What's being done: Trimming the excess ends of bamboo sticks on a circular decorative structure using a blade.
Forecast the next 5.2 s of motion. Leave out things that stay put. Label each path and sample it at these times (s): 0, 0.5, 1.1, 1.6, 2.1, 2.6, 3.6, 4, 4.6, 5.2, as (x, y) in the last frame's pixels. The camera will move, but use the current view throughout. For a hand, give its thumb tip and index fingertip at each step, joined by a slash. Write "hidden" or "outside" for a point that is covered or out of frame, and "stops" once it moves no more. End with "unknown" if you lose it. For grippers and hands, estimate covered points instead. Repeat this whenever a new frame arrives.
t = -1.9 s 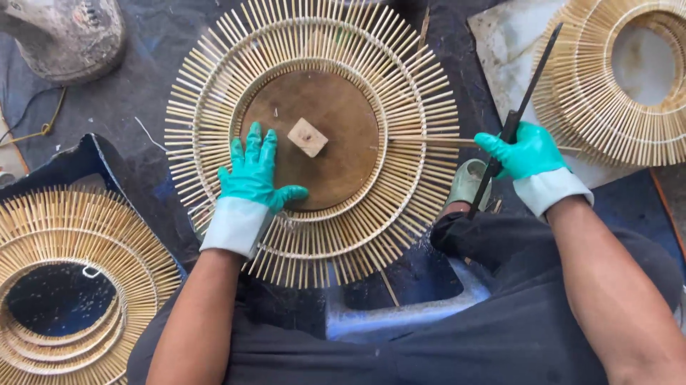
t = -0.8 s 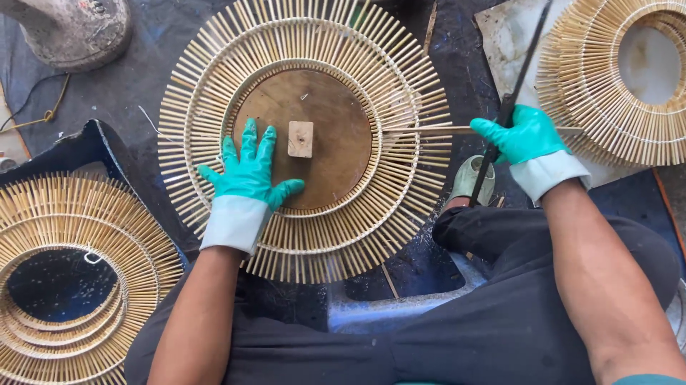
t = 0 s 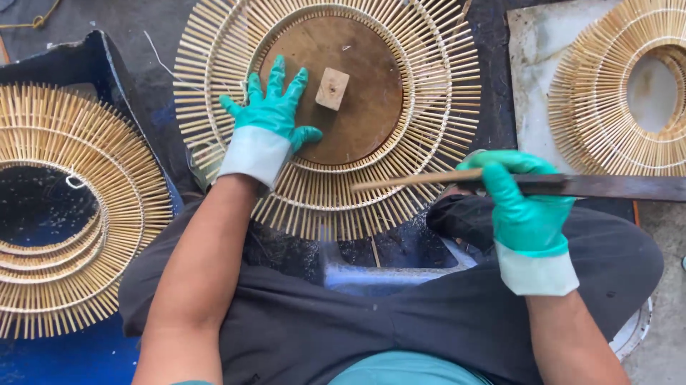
circular bamboo stick frame: (328, 91) (320, 90) (317, 87) (312, 85) (314, 79) (321, 88) (324, 93) (320, 85) (332, 89) (327, 95)
round wooden turntable with center block: (331, 90) (323, 90) (317, 87) (310, 83) (310, 78) (321, 85) (322, 88) (321, 86) (329, 91) (329, 94)
long dark blade: (590, 186) (588, 178) (572, 178) (572, 169) (680, 143) (669, 336) hidden hidden hidden hidden
bamboo measuring stick: (450, 176) (470, 161) (456, 162) (452, 156) (542, 97) (631, 272) hidden hidden hidden hidden
left hand: (315, 140)/(302, 72) (305, 138)/(302, 76) (308, 133)/(296, 67) (314, 133)/(290, 65) (305, 131)/(283, 66) (339, 209)/(329, 157) (184, 119)/(163, 98) (276, 33)/(251, 33) (272, 17)/(257, 27) (249, 60)/(240, 67)
right hand: (483, 168)/(482, 158) (503, 157)/(503, 147) (479, 158)/(480, 151) (477, 153)/(480, 141) (567, 128)/(571, 115) (654, 314)/(640, 318) unknown

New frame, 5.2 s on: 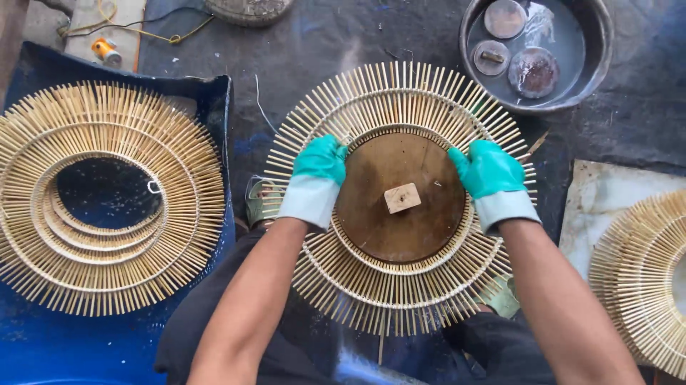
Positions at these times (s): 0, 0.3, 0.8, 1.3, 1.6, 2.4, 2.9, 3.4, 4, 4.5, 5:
circular bamboo stick frame: (400, 198) (403, 195) (405, 196) (415, 196) (416, 196) (424, 196) (424, 204) (428, 203) (423, 203) (425, 211) (425, 220)
round wooden turntable with center block: (402, 198) (403, 195) (402, 193) (414, 200) (414, 199) (417, 200) (420, 205) (419, 197) (410, 200) (415, 206) (410, 205)
left hand: (344, 146)/(334, 148) (362, 143)/(340, 138) (365, 127)/(349, 134) (337, 189)/(337, 185) (339, 204)/(339, 199) (344, 203)/(346, 184) (368, 161)/(346, 168) (370, 154)/(349, 164) (343, 184)/(348, 178) (372, 162)/(353, 167) (386, 163)/(370, 168)
right hand: (452, 151)/(474, 159) (427, 127)/(454, 134) (401, 120)/(430, 122) (574, 201)/(571, 208) (584, 224)/(575, 241) (495, 200)/(506, 212) (493, 213)/(500, 227) (490, 225)/(501, 237) (578, 209)/(581, 221) (414, 152)/(436, 140) (394, 160)/(424, 151)

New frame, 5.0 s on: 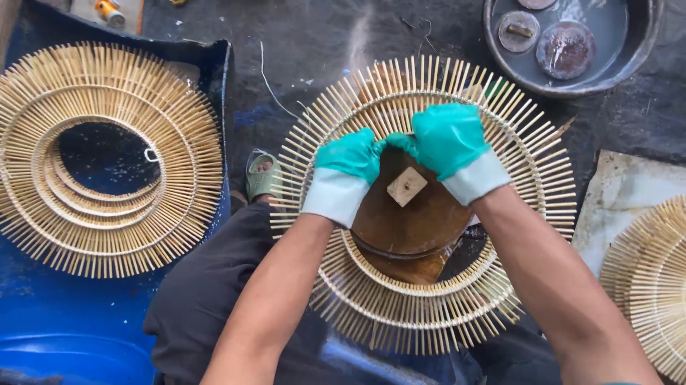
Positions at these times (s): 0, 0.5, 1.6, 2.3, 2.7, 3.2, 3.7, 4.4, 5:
circular bamboo stick frame: (422, 205) (428, 204) (415, 199) (413, 202) (420, 207) (442, 286) (487, 307) (540, 252) (423, 192)
round wooden turntable with center block: (406, 188) (406, 183) (417, 186) (414, 191) (420, 189) stops
left hand: (385, 141)/(368, 146) (384, 142)/(371, 145) (370, 162)/(353, 141) (364, 149)/(346, 151) (358, 243)/(355, 200) outside/(381, 375) outside (202, 374)/(169, 345) (292, 202)/(295, 189)
right hand: (393, 138)/(427, 130) (392, 133)/(428, 123) (570, 170)/(577, 183) (503, 142)/(515, 157) (555, 251)/(541, 257) (618, 265)/(594, 267) outside/(673, 264) outside (564, 210)/(564, 215)

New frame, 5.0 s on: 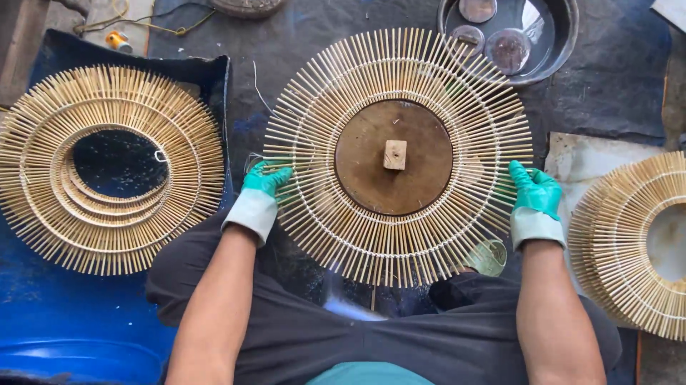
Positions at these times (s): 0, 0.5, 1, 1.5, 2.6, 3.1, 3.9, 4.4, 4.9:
circular bamboo stick frame: (397, 157) (396, 155) (387, 154) (382, 146) (400, 131) (415, 139) (413, 162) (415, 162) (410, 156)
round wooden turntable with center block: (394, 156) (394, 156) (384, 152) (377, 144) (396, 123) (413, 131) (412, 150) (411, 152) (408, 147)
long dark blade: hidden hidden hidden hidden outside outside outside (517, 302) (505, 300)
left hand: (289, 170)/(291, 160) (356, 194)/(336, 132) (354, 205)/(341, 146) (336, 186)/(341, 123) (408, 185)/(385, 140) (421, 195)/(395, 146) (422, 209)/(398, 157) (421, 209)/(394, 152) (416, 204)/(392, 149)
right hand: (513, 165)/(514, 171) (508, 167)/(509, 174) (441, 181)/(459, 140) (422, 158)/(432, 126) outside unknown

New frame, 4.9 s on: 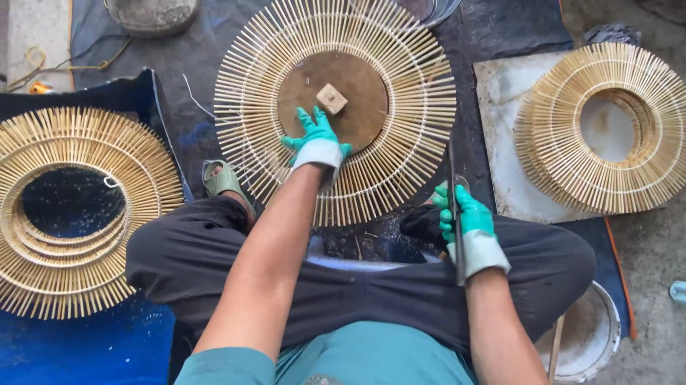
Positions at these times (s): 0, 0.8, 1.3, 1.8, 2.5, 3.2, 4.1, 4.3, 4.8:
circular bamboo stick frame: (334, 107) (330, 116) (329, 113) (326, 118) (321, 119) (314, 118) (310, 117) (310, 119) (307, 111)
round wooden turntable with center block: (332, 102) (329, 113) (329, 109) (326, 114) (320, 116) (315, 114) (311, 114) (311, 114) (307, 107)
long dark blade: (454, 209) (457, 213) (456, 213) (457, 211) (452, 209) (445, 207) (445, 200) (447, 197) (443, 194)
left hand: (354, 150)/(317, 107) (349, 155)/(312, 114) (348, 151)/(313, 109) (341, 159)/(311, 115) (336, 156)/(304, 114) (335, 153)/(293, 114) (322, 149)/(291, 107) (326, 149)/(292, 105) (313, 149)/(288, 100)
right hand: (460, 185)/(440, 188) (460, 189)/(440, 196) (461, 187)/(439, 193) (462, 187)/(441, 194) (455, 183)/(435, 193) (449, 181)/(428, 192) (450, 175)/(430, 185) (452, 172)/(430, 181) (446, 169)/(425, 180)

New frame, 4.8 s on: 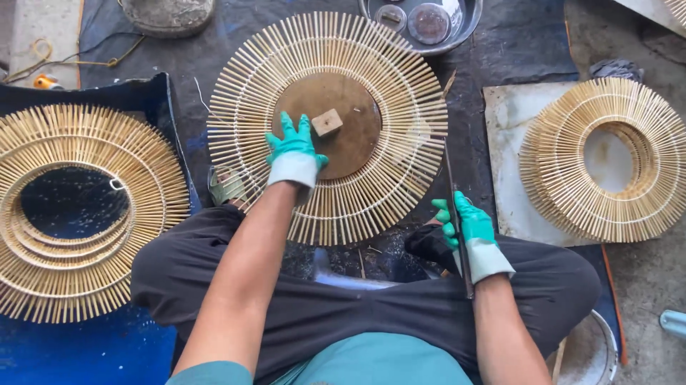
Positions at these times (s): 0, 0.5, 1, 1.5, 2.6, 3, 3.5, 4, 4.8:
circular bamboo stick frame: (327, 127) (327, 127) (326, 120) (324, 121) (321, 114) (322, 115) (324, 113) (326, 111) (331, 108)
round wooden turntable with center block: (327, 124) (326, 124) (324, 118) (324, 120) (321, 111) (322, 112) (324, 109) (325, 107) (330, 104)
long dark blade: (457, 218) (457, 212) (457, 210) (452, 207) (445, 208) (448, 208) (445, 207) (450, 203) (454, 202)
left hand: (330, 166)/(308, 116) (334, 163)/(306, 115) (324, 159)/(308, 107) (330, 155)/(304, 107) (333, 143)/(297, 107) (330, 144)/(298, 105) (327, 138)/(304, 99) (330, 137)/(305, 98) (339, 138)/(313, 98)
right hand: (461, 194)/(439, 203) (464, 191)/(441, 198) (461, 186)/(439, 195) (456, 186)/(434, 196) (450, 185)/(428, 194) (453, 183)/(431, 193) (451, 183)/(428, 192) (455, 178)/(431, 190) (460, 178)/(436, 188)

